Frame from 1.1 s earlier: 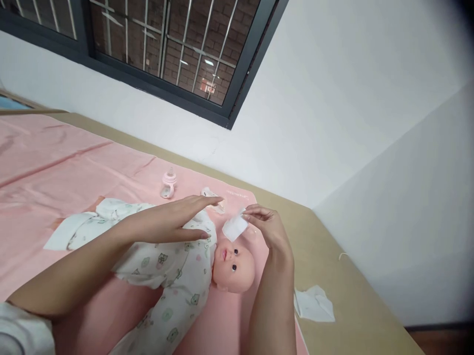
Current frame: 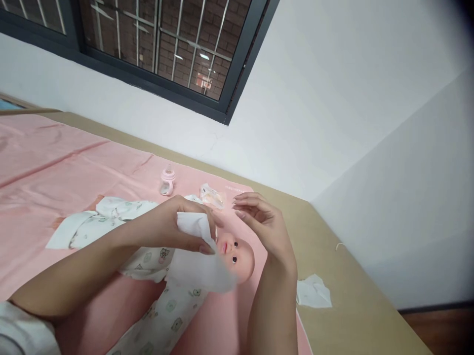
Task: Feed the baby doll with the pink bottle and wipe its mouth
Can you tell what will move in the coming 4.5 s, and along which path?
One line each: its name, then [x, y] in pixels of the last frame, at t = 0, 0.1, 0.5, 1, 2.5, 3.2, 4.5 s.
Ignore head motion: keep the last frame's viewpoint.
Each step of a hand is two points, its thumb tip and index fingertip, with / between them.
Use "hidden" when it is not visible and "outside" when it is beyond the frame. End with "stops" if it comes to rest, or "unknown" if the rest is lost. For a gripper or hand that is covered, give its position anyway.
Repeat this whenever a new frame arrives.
white tissue: [200, 251] [202, 255] [215, 255] [214, 257] [217, 248] [218, 254] [214, 261]
left hand: [212, 252]/[214, 241] [214, 256]/[207, 250] [220, 250]/[206, 245] [215, 246]/[208, 247] [204, 231]/[213, 239] [208, 236]/[208, 246] [213, 254]/[206, 252]
right hand: [238, 212]/[236, 204] [246, 206]/[244, 199] [235, 213]/[232, 207] [229, 220]/[225, 216] stops

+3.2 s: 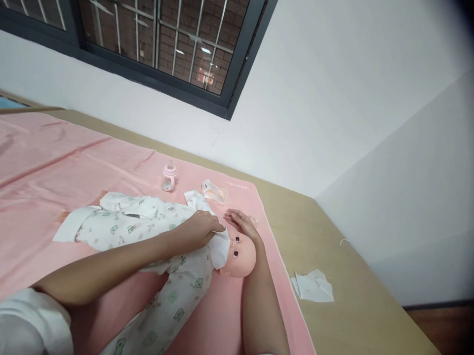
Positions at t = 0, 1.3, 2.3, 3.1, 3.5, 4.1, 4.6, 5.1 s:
left hand: [210, 230]/[210, 240] [215, 248]/[208, 245] [209, 231]/[215, 234] [203, 228]/[216, 238] [199, 231]/[215, 240] [202, 234]/[207, 249] [203, 235]/[209, 246] [203, 230]/[209, 237]

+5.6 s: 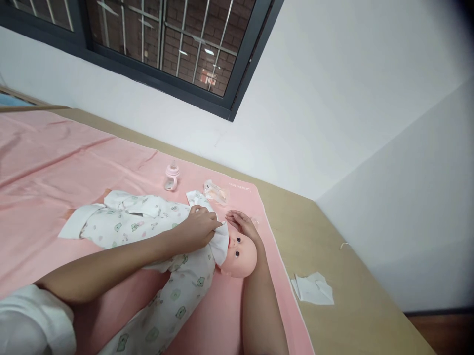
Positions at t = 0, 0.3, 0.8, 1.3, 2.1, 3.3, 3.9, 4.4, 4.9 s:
white tissue: [220, 243] [220, 242] [222, 245] [223, 237] [200, 205] [211, 185] stops
left hand: [206, 228]/[212, 235] [206, 226]/[213, 234] [205, 231]/[221, 242] [207, 225]/[222, 233] [192, 197]/[208, 205] [128, 143]/[144, 139] [147, 150]/[156, 149] [155, 157]/[152, 141] [171, 182]/[170, 162]
right hand: [234, 214]/[232, 211] [235, 214]/[232, 211] [234, 215]/[232, 211] [235, 213]/[232, 209] [209, 212]/[210, 211] [229, 188]/[220, 182] [245, 195]/[244, 189] [249, 218]/[261, 211] [249, 224]/[262, 215]

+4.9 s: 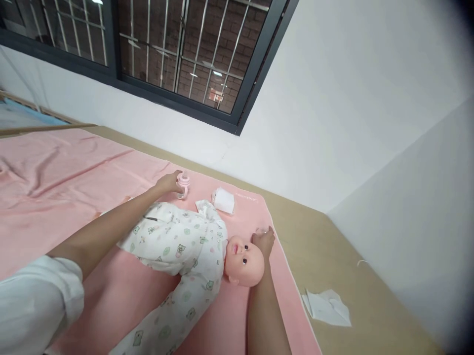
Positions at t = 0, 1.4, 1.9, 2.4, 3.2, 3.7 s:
pink baby bottle: [182, 184] [206, 202] [205, 209] [202, 211] [198, 213] [237, 198]
clear bottle cap: [261, 233] [242, 206] [227, 209] [224, 210] [219, 213] [265, 202]
left hand: [182, 191]/[181, 173] [198, 211]/[214, 187] [199, 216]/[218, 192] [196, 220]/[215, 201] [193, 220]/[206, 208] [205, 215]/[216, 193]
right hand: [257, 235]/[270, 226] [231, 206]/[243, 195] [213, 212]/[223, 194] [215, 212]/[220, 196] [208, 216]/[214, 201] [254, 204]/[265, 191]

